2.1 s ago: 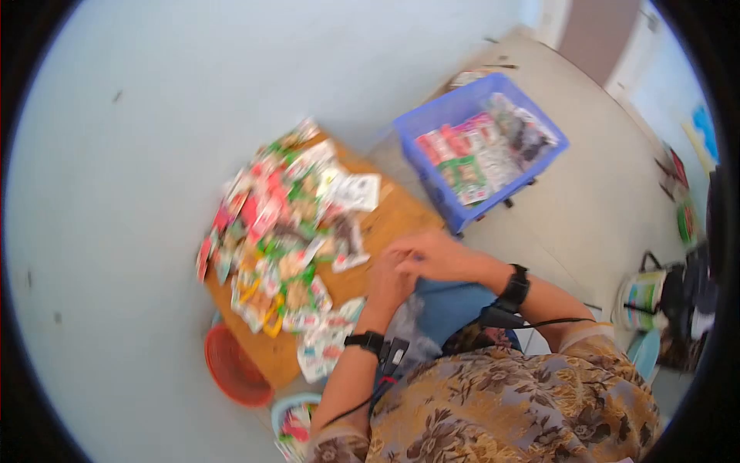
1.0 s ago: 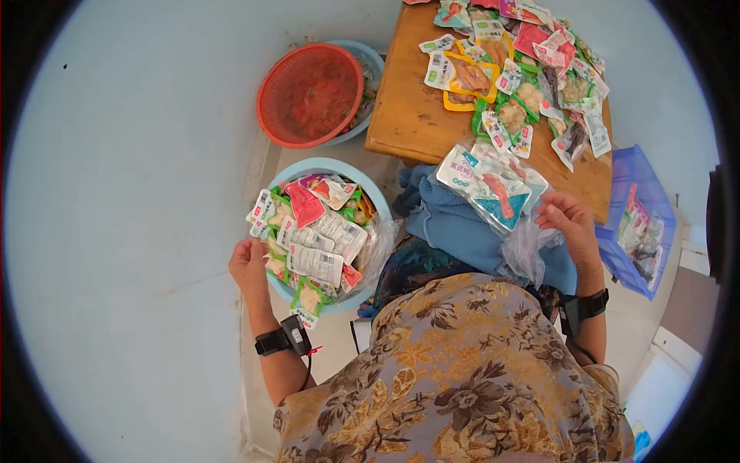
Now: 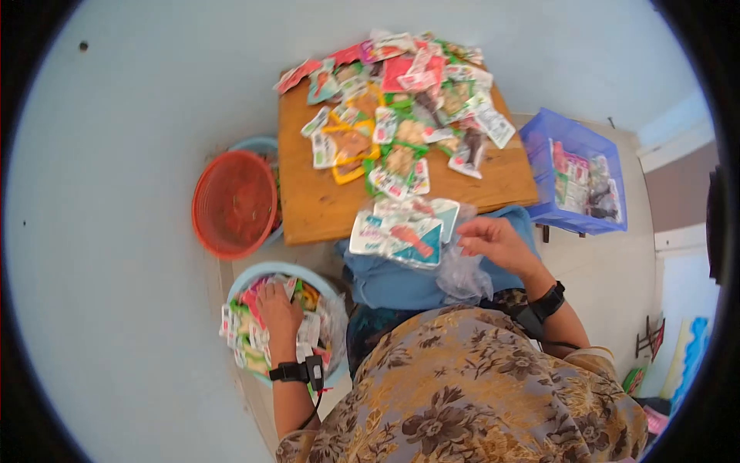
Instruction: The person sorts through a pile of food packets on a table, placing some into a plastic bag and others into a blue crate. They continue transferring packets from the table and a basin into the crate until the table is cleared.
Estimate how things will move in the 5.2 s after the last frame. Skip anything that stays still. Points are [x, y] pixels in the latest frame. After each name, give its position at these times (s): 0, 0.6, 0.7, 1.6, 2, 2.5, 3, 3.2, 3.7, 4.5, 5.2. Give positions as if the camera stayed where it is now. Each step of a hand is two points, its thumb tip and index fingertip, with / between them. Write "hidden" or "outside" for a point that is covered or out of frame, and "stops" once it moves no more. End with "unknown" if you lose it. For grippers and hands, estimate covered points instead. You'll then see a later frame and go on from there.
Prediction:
white packet with red meat picture: [494, 124] [494, 124] [494, 124] [494, 124] [494, 124] [486, 115] [484, 117] [488, 119] [510, 135] [508, 143] [504, 143]
left hand: [295, 298]/[283, 282] [286, 298]/[281, 291] [285, 298]/[281, 292] [299, 296]/[293, 286] [302, 304]/[295, 293] [318, 272]/[309, 256] [359, 208]/[351, 189] [347, 196]/[337, 181] [341, 188]/[333, 172] stops
right hand: [467, 241]/[460, 233] [470, 242]/[461, 234] [468, 243]/[460, 235] [466, 240]/[460, 233] [487, 205]/[484, 196] [501, 140]/[504, 114] [493, 141]/[496, 119] [501, 137]/[505, 119] [528, 130]/[506, 129] [516, 153]/[510, 151] [484, 105]/[495, 105]

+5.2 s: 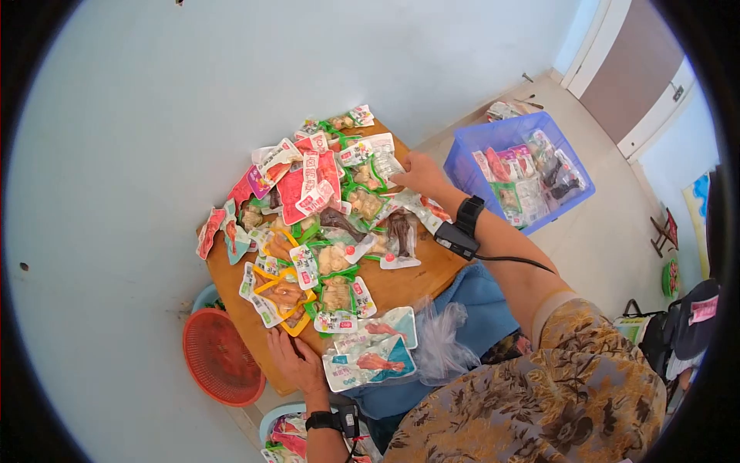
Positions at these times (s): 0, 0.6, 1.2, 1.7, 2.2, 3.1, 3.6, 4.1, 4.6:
purple and white snack packet: [386, 159] [391, 148] [400, 255] [413, 244] [420, 240] stops
right hand: [393, 178]/[405, 168] [401, 168]/[407, 165] [432, 282]/[429, 280] [440, 283]/[435, 279] [444, 280]/[434, 274] [434, 316]/[429, 316] [435, 312]/[430, 311] [437, 308]/[432, 306] [437, 306]/[432, 305]

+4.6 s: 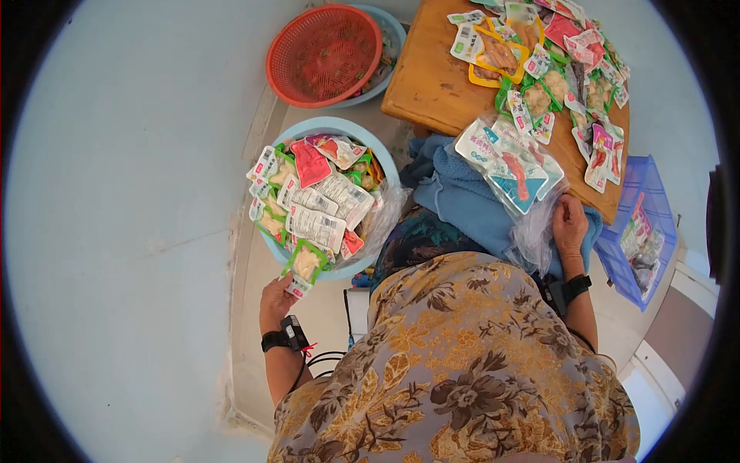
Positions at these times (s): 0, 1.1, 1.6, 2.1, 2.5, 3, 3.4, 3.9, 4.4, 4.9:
clear zip bag of teal packets: [511, 163] [511, 163] [511, 163] [511, 163] [511, 163] [522, 175] [524, 182] [526, 189] [525, 141] [492, 162]
green snack packet: [304, 267] [311, 250] [310, 252] [310, 252] [310, 252] [310, 252] [310, 252] [310, 252] [310, 252] hidden
left hand: [288, 272]/[291, 273] [297, 245]/[281, 229] [288, 235]/[278, 216] [357, 193]/[358, 166] [393, 218]/[399, 204] [443, 219]/[452, 187] [472, 224]/[497, 182] [512, 227]/[540, 178] [520, 155]/[534, 140] [472, 109]/[494, 121]
right hand: [563, 204]/[563, 199] [565, 208]/[565, 202] [565, 209]/[572, 200] [549, 203]/[554, 195] [553, 206]/[562, 200] [568, 210]/[566, 199] [568, 214]/[558, 197] [576, 216]/[560, 193] [621, 194]/[610, 184] [538, 210]/[521, 183]

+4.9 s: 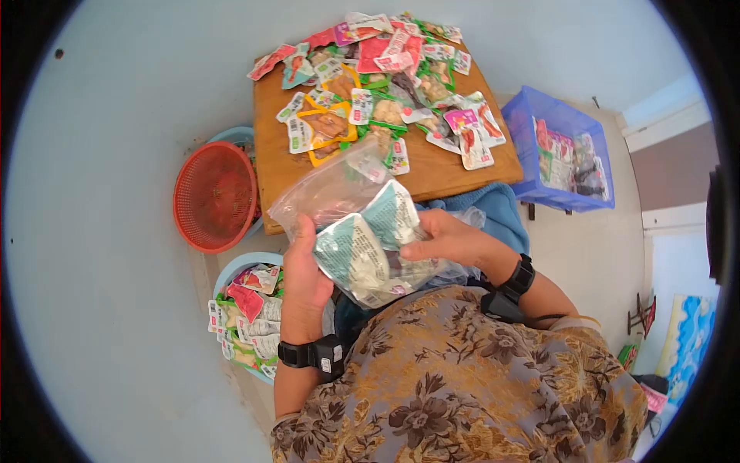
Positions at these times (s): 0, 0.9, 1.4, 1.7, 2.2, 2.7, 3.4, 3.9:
clear zip bag of teal packets: [358, 229] [352, 240] [292, 192] [277, 171] [266, 187] [335, 186] [341, 190] [341, 190]
teal and white duck leg packet: [297, 67] [297, 67] [297, 67] [297, 67] [297, 67] [297, 67] [297, 67] [305, 53]
left hand: [303, 214]/[332, 204] [355, 270]/[351, 245] [288, 212]/[286, 187] [276, 191]/[269, 169] [269, 211]/[265, 187] [331, 207]/[327, 178] [271, 93]/[273, 97] [299, 61]/[304, 61]
right hand: [402, 252]/[384, 235] [386, 246]/[384, 243] [431, 206]/[439, 183] stops

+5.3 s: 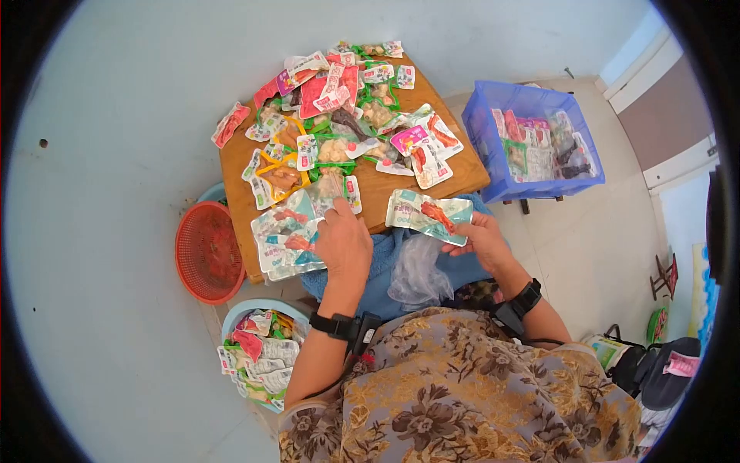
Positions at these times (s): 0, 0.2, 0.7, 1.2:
clear zip bag of teal packets: [295, 231] [295, 232] [300, 235] [308, 247]
teal and white duck leg packet: [429, 216] [427, 215] [411, 226] [367, 244]
left hand: [360, 218]/[342, 208] [341, 218]/[337, 214] [346, 233]/[344, 235] [350, 253]/[350, 243]
right hand: [455, 218]/[447, 225] [451, 213]/[447, 220] [447, 220]/[436, 220] [399, 239]/[385, 235]

